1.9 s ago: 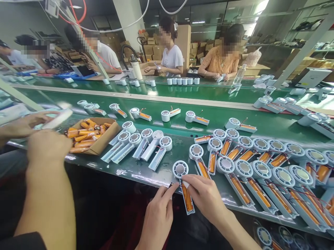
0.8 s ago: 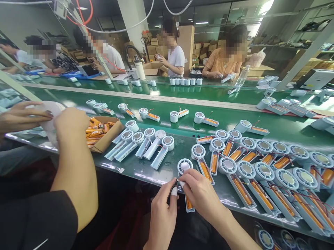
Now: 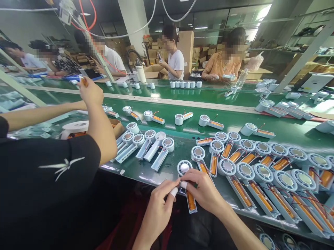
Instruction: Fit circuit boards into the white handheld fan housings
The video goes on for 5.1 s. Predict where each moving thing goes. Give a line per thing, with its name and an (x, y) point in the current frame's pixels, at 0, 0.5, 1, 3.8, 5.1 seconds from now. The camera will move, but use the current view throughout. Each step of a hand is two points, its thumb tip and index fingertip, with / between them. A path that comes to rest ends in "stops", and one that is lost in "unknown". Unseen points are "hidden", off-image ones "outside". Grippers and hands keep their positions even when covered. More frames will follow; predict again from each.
white handheld fan housing: (187, 181) (187, 183) (188, 187) (184, 172) hidden
black circuit board: (182, 198) (188, 206) (204, 203) (190, 180) hidden
left hand: (177, 188)/(184, 180) (177, 190)/(183, 178) (190, 186)/(195, 191) (189, 188)/(187, 175) unknown
right hand: (183, 181)/(176, 185) (182, 184)/(180, 183) (192, 180)/(191, 189) (193, 193)/(189, 171) outside

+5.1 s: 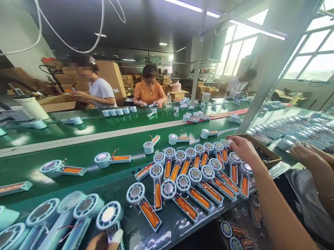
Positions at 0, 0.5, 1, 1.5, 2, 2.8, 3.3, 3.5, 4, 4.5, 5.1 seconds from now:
white handheld fan housing: (144, 204) (144, 204) (144, 204) (142, 212) (139, 229) (140, 227) (139, 235) (139, 237) stops
black circuit board: hidden hidden (185, 188) outside outside outside outside outside outside outside outside
right hand: (224, 146)/(223, 147) (231, 136)/(239, 146) (175, 192)/(175, 184) (141, 216)/(138, 221) (145, 235)/(138, 240) (142, 232)/(134, 243) outside outside (139, 248)/outside (137, 247)/outside outside

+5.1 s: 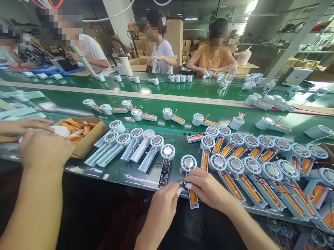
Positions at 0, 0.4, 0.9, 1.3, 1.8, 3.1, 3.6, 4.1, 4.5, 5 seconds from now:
left hand: (179, 188)/(186, 194) (176, 189)/(185, 195) (177, 190)/(178, 178) (175, 194)/(185, 175) (178, 189)/(186, 180) (178, 192)/(183, 180) (177, 190)/(185, 178) (180, 188)/(185, 180) (181, 188)/(186, 181) (174, 195)/(182, 177)
right hand: (189, 184)/(181, 185) (189, 182)/(183, 185) (201, 184)/(195, 177) (203, 189)/(189, 189) (189, 181)/(184, 184) (190, 180)/(186, 186) (186, 179)/(184, 184) (187, 182)/(182, 184) (188, 181)/(183, 185) (206, 191)/(193, 191)

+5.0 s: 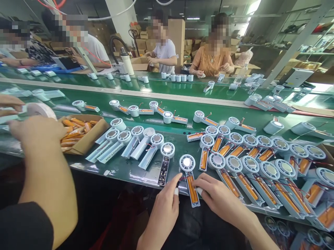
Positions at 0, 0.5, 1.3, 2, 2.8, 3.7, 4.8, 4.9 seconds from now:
white handheld fan housing: (190, 176) (188, 177) (188, 180) (189, 180) (188, 181) (188, 185) (185, 178) (185, 178)
black circuit board: hidden (173, 180) (175, 184) hidden hidden (209, 204) stops
left hand: (174, 191)/(182, 174) (170, 188)/(183, 176) (173, 188)/(178, 175) (174, 188)/(182, 177) (179, 187)/(185, 176) (195, 186)/(196, 183) (186, 187)/(184, 175) (186, 186)/(184, 175)
right hand: (205, 188)/(192, 188) (196, 183)/(194, 189) (186, 178)/(179, 181) (189, 181)/(185, 188) (189, 179)/(181, 183) (199, 195)/(195, 192) (198, 182)/(196, 185) (198, 183)/(196, 186)

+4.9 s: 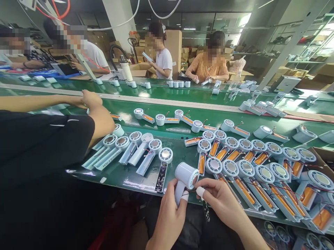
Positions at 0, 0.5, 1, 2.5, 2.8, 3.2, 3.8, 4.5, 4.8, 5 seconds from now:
white handheld fan housing: (184, 183) (187, 189) (185, 187) (191, 181) (189, 183) (187, 178) (185, 177) (186, 178) (185, 178) (186, 176)
black circuit board: (206, 210) (202, 210) (199, 211) (200, 196) (199, 199) (195, 191) (191, 192) (192, 194) (189, 192) (189, 186)
left hand: (185, 192)/(183, 181) (193, 196)/(189, 184) (187, 186)/(186, 183) (189, 181)/(191, 175) (188, 179)/(192, 182) (186, 182)/(180, 171) (182, 180)/(179, 172) (182, 179)/(182, 172) (181, 177)/(184, 174) (183, 181)/(188, 181)
right hand: (196, 189)/(194, 191) (201, 189)/(202, 187) (197, 226)/(204, 223) (198, 202)/(198, 181) (198, 204)/(196, 183) (197, 196)/(194, 173) (193, 205)/(190, 177) (197, 205)/(190, 177) (189, 208)/(189, 174) (191, 198)/(189, 177)

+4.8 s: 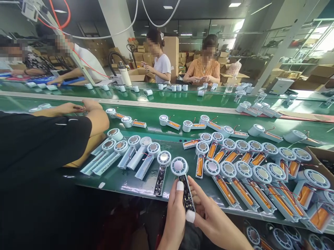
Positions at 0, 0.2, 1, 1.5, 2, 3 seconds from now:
black circuit board: (187, 195) (187, 189) (187, 185) stops
left hand: (179, 180)/(182, 177) (181, 184)/(186, 184) (162, 189)/(163, 177) (162, 187)/(163, 174) (167, 188)/(167, 174) (165, 188)/(166, 175)
right hand: (187, 211)/(187, 177) (189, 201)/(188, 180) (194, 194)/(186, 182) (195, 194)/(185, 177) (193, 192)/(185, 178) (189, 194)/(184, 178)

